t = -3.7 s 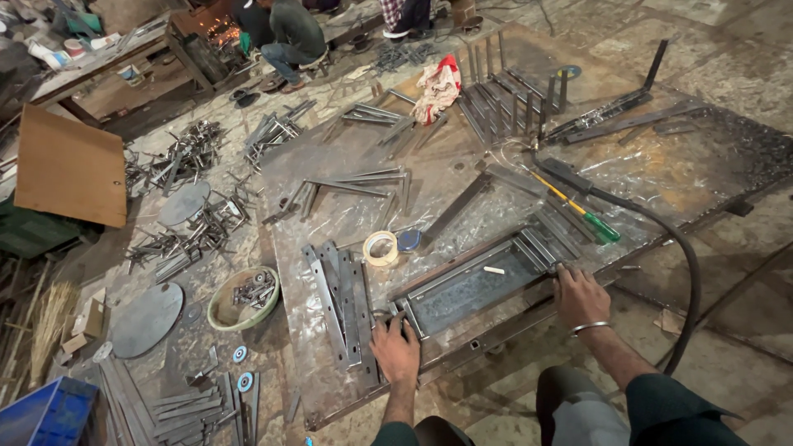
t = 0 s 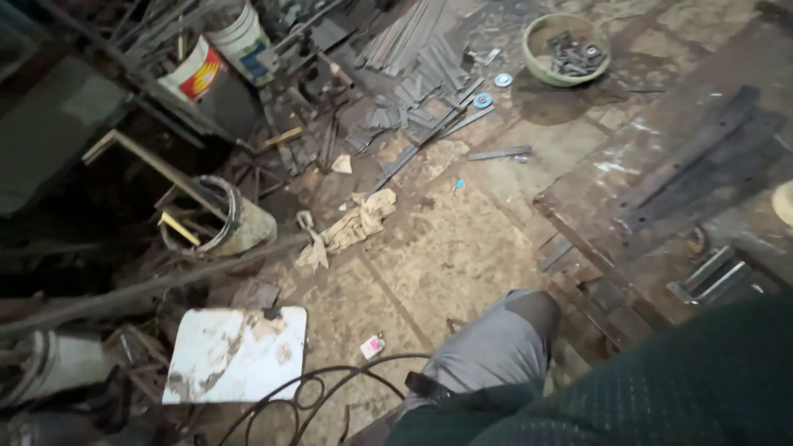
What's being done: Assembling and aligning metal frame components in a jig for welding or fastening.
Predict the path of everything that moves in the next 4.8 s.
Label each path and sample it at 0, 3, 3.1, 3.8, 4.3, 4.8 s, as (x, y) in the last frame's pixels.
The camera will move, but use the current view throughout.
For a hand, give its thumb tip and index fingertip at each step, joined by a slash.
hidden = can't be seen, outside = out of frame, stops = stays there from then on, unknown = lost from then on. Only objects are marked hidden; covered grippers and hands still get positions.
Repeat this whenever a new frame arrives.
right hand: (734, 390)/(753, 398) outside outside outside (785, 374)/outside (783, 373)/outside

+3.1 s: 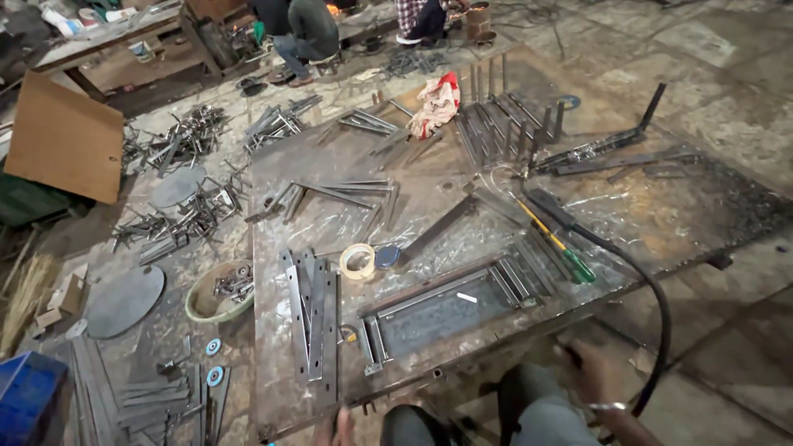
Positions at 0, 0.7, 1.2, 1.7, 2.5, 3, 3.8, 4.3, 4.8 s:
left hand: (342, 425)/(337, 414) (392, 331)/(380, 322) (393, 327)/(376, 312) stops
right hand: (561, 360)/(565, 353) (487, 284)/(496, 267) (487, 282)/(497, 261) (486, 282)/(492, 271) stops

